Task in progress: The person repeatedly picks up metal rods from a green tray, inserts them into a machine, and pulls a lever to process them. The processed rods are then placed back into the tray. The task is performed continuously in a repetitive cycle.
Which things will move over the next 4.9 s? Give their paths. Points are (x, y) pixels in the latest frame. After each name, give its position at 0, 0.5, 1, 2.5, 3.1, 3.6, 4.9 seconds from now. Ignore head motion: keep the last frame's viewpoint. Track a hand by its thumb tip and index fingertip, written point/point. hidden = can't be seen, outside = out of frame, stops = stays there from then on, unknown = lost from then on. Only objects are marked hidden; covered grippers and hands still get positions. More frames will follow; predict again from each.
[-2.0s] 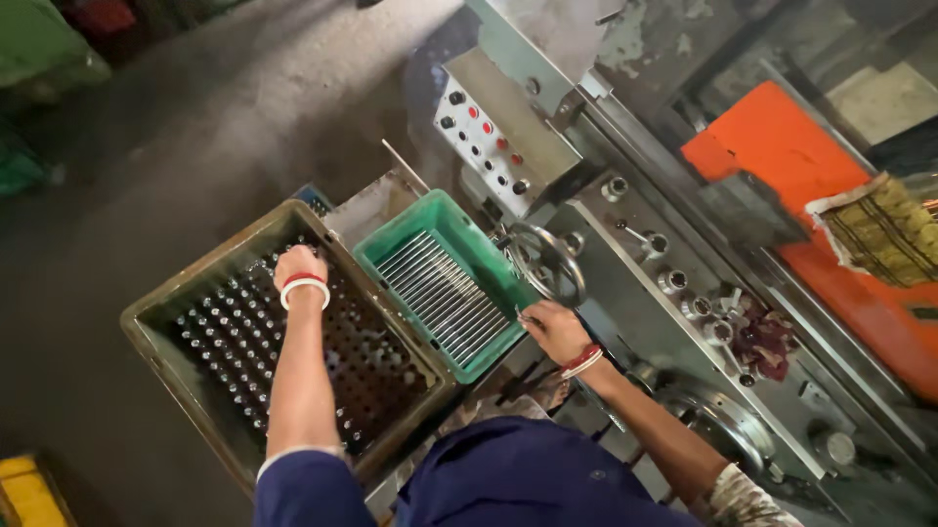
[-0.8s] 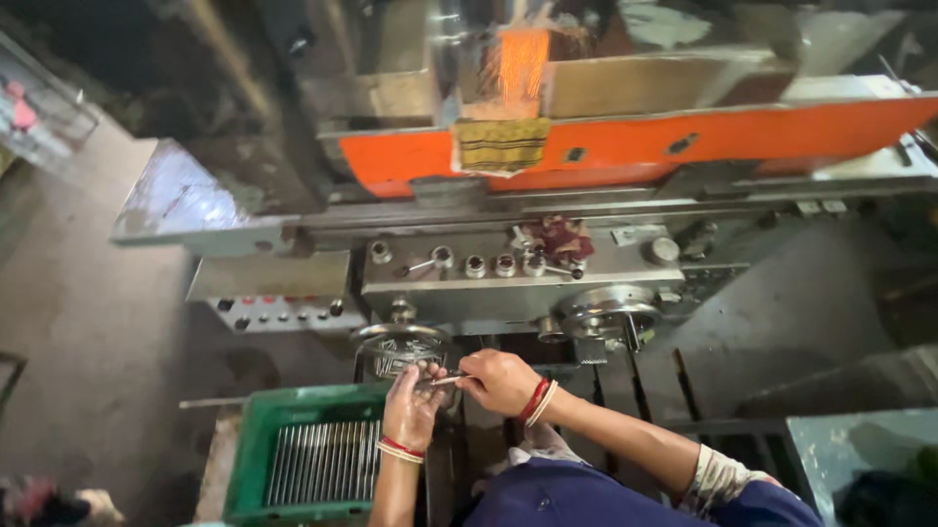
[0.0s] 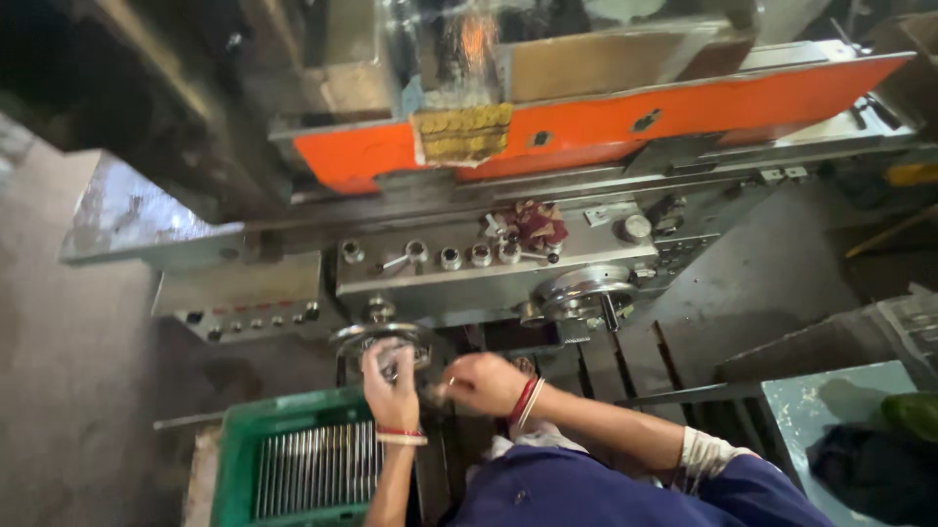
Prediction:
steel rod: (419, 398) (430, 418) (422, 432) (487, 92) (496, 133) (509, 66) (495, 75)
small metal drive clamp: (390, 372) (420, 354) (418, 363) hidden hidden hidden hidden
small metal wrench: (444, 386) (482, 314) (469, 314) hidden hidden hidden hidden
long tailstock lever with black grip: hidden hidden hidden outside outside (754, 1) (756, 6)
left hand: (407, 352)/(395, 346) (436, 330)/(442, 357) (437, 341)/(435, 370) (480, 9)/(479, 19) (510, 72)/(508, 72) outside/(483, 18) (461, 9)/(474, 14)
right hand: (443, 394)/(449, 385) (474, 366)/(469, 355) (470, 375)/(461, 363) outside outside/(846, 16) outside/(848, 23) (842, 4)/(854, 26)

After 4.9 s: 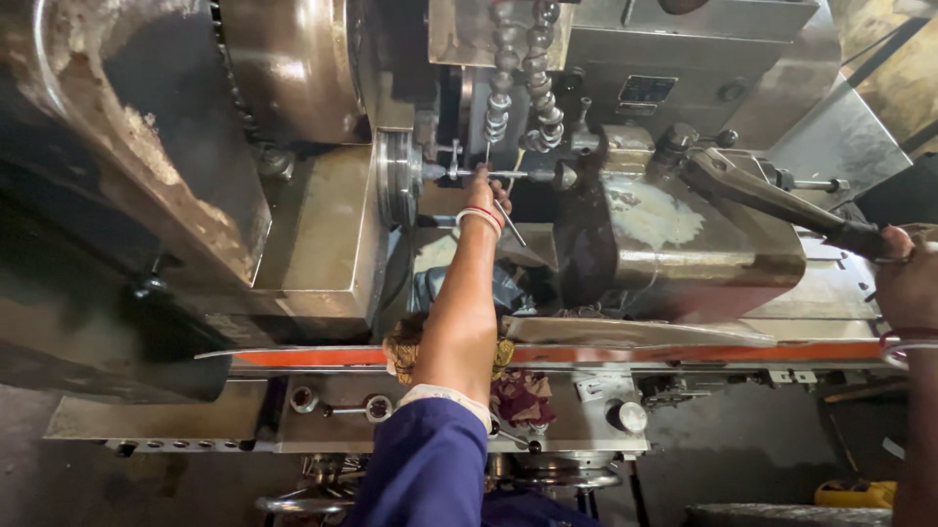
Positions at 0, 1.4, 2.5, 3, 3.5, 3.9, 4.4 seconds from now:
steel rod: (509, 222) (517, 218) (498, 169) (489, 171) (489, 171) hidden hidden
steel rod: (500, 174) hidden (491, 178) (457, 261) hidden hidden hidden
small metal drive clamp: hidden (462, 195) (455, 168) (449, 171) (449, 171) hidden hidden
small metal drive clamp: (454, 165) hidden (446, 188) (440, 208) outside outside outside
left hand: (481, 151)/(494, 158) (467, 168)/(486, 175) (456, 155)/(467, 153) (476, 215)/(480, 202) outside outside outside
right hand: (889, 241)/(896, 259) (873, 235)/(877, 260) (858, 269)/(911, 244) (465, 468)/(435, 445) (333, 427)/(319, 402) outside outside

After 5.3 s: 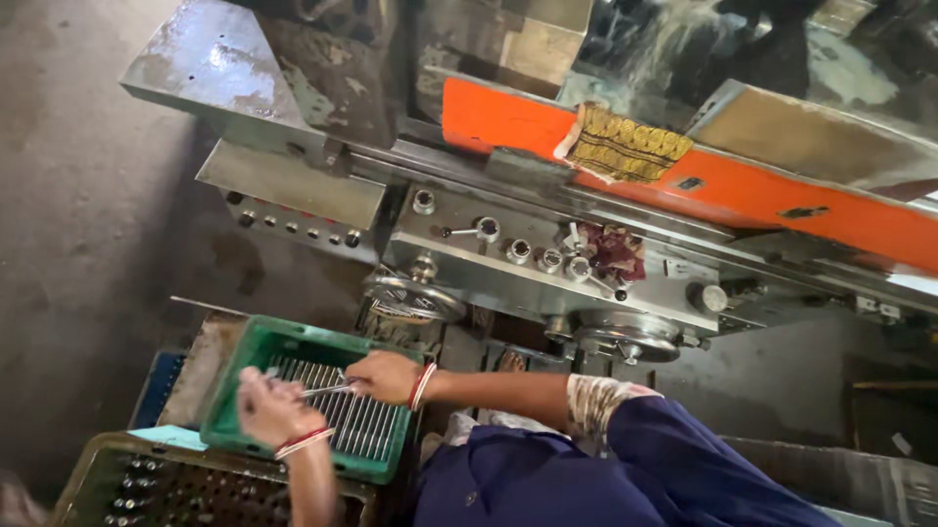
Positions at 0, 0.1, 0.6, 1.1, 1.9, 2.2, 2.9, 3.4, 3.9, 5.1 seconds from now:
steel rod: hidden hidden hidden hidden (144, 498) (323, 431) (414, 388) (404, 430) (394, 478) (331, 430)
small metal drive clamp: (270, 379) (235, 401) (238, 482) (190, 519) (113, 525) (277, 460) (394, 376) (385, 390) (386, 404) (294, 414)
small metal wrench: hidden hidden hidden hidden hidden hidden hidden (449, 399) (446, 359) (615, 382)
left hand: (246, 372)/(265, 381) (211, 391)/(231, 401) (211, 474)/(237, 490) (200, 496)/(198, 515) (127, 497)/(125, 518) (292, 441)/(311, 445) (384, 357)/(395, 357) (407, 363)/(402, 379) (410, 381)/(408, 405) (277, 398)/(288, 398)
right hand: (355, 386)/(355, 386) (356, 385)/(358, 381) (346, 387)/(348, 387) (353, 389)/(347, 387) (367, 395)/(364, 383) (349, 416)/(343, 404) (430, 409)/(443, 399) (455, 406)/(459, 404) (444, 422)/(435, 411) (608, 388)/(617, 418)

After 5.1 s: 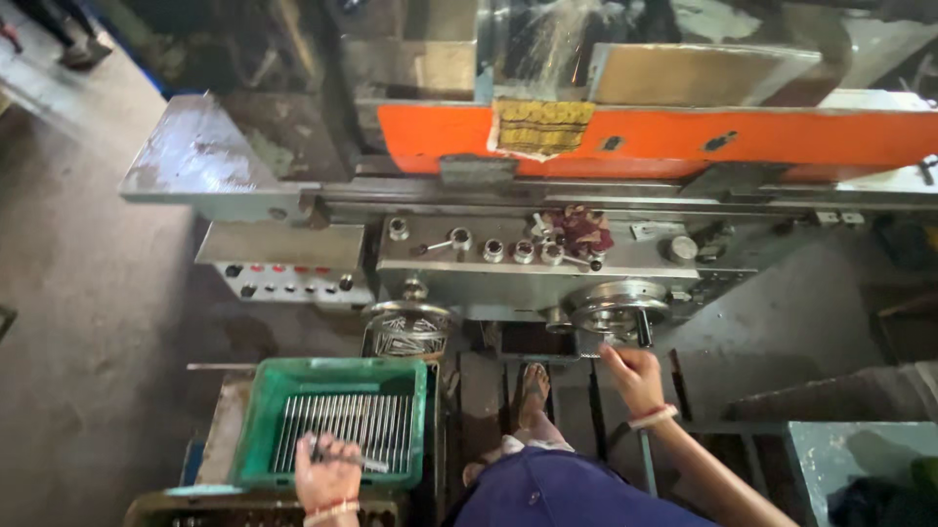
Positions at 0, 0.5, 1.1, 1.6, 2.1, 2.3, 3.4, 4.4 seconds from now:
steel rod: (356, 460) (366, 446) (348, 244) (533, 44) (577, 67) (588, 42) (580, 43) (577, 57)
small metal drive clamp: (318, 451) (331, 429) hidden hidden hidden hidden hidden hidden
small metal wrench: (608, 340) (681, 291) (779, 226) hidden hidden hidden hidden hidden
long tailstock lever with black grip: hidden outside outside outside (837, 14) (833, 17) (835, 28) (834, 27)
left hand: (299, 439)/(309, 436) (317, 418)/(322, 414) (318, 195)/(326, 198) outside (561, 10)/(566, 25) outside/(568, 10) (549, 1)/(562, 23) (534, 9)/(549, 33)
right hand: (602, 346)/(620, 374) (567, 374)/(579, 371) (769, 219)/(772, 217) outside (903, 19)/(923, 32) (902, 24)/(928, 53) (903, 49)/(925, 69) (890, 56)/(910, 71)

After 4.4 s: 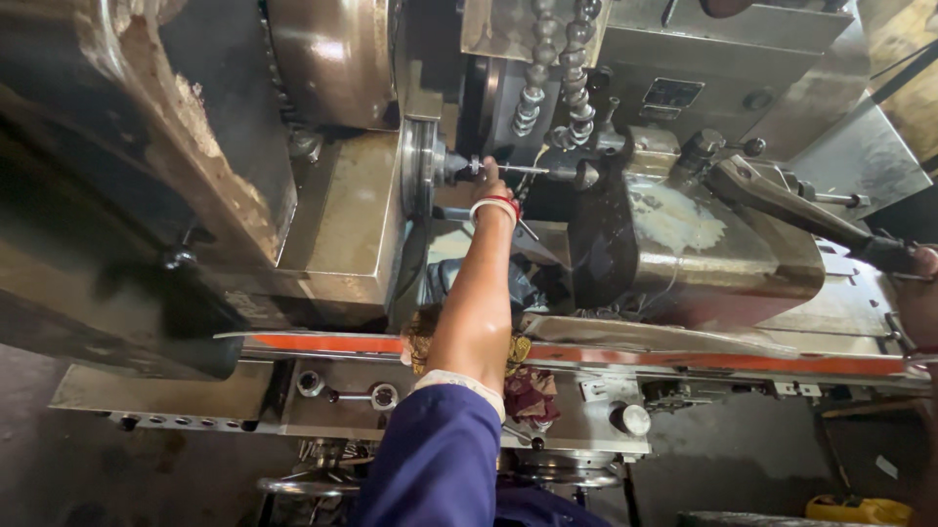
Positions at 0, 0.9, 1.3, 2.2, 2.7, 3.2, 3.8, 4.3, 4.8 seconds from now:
steel rod: (517, 168) (513, 176) (502, 181) (518, 178) (516, 178) (520, 199) (373, 384) outside outside
steel rod: (528, 228) (553, 204) (523, 182) (514, 169) stops
small metal drive clamp: (476, 165) (486, 174) (466, 177) (455, 182) (456, 183) (461, 190) (220, 377) outside outside
small metal drive clamp: hidden hidden (490, 162) (470, 163) (472, 164) (467, 170) stops
small metal wrench: hidden hidden hidden hidden hidden hidden hidden (245, 514) outside
left hand: (486, 146)/(503, 169) (511, 155)/(534, 153) (491, 146)/(508, 152) (475, 156)/(492, 161) (475, 157)/(490, 158) (501, 155)/(499, 145) (278, 345)/(263, 336) (164, 512)/outside outside
right hand: (868, 257)/(889, 275) (874, 247)/(890, 271) (876, 249)/(890, 274) (898, 250)/(907, 277) (911, 280)/(915, 308) (869, 327)/(858, 301) (341, 421)/(329, 387) (257, 500)/(268, 500) outside

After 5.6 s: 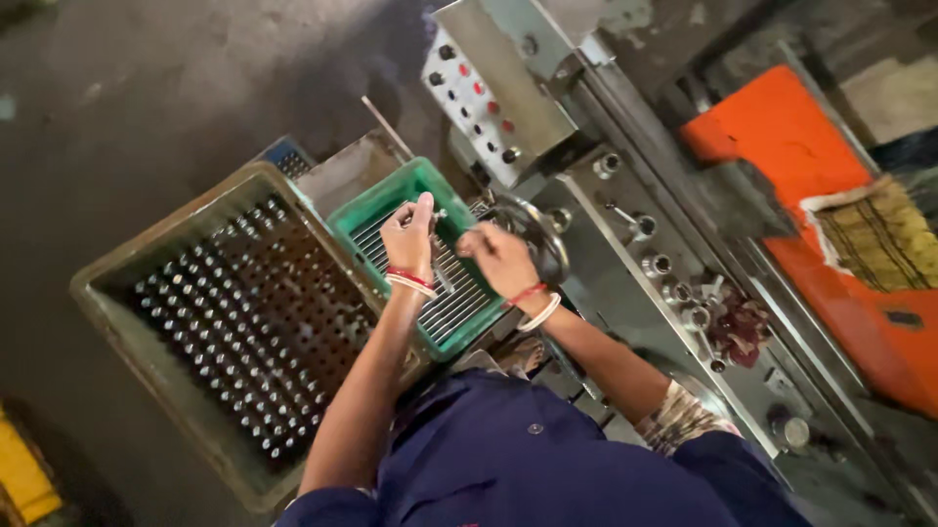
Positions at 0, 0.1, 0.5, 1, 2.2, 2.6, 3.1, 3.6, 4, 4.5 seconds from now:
steel rod: (438, 274) (444, 261) (417, 267) hidden hidden hidden hidden hidden hidden hidden
steel rod: hidden hidden hidden hidden (473, 279) (500, 289) (479, 320) (456, 354) (464, 364) (496, 329)
small metal drive clamp: (412, 218) (405, 228) (248, 309) hidden hidden (479, 265) (490, 283) (490, 289) (495, 295) (515, 275)
small metal wrench: hidden hidden hidden hidden hidden hidden (534, 307) (584, 289) (523, 326) (541, 308)
left hand: (433, 198)/(437, 221) (410, 201)/(417, 226) (259, 277)/(276, 298) (256, 238)/(244, 249) (416, 237)/(426, 249) (478, 239)/(486, 249) (521, 276)/(508, 283) (520, 286)/(502, 305) (526, 290)/(509, 310) (519, 248)/(524, 256)
right hand: (465, 248)/(458, 245) (438, 264)/(431, 258) (435, 264)/(431, 263) (451, 281)/(448, 276) (505, 297)/(519, 301) (517, 321)/(530, 317) (541, 333)/(539, 329) (537, 342)/(539, 330) (528, 337)/(525, 351) (554, 329)/(557, 359)

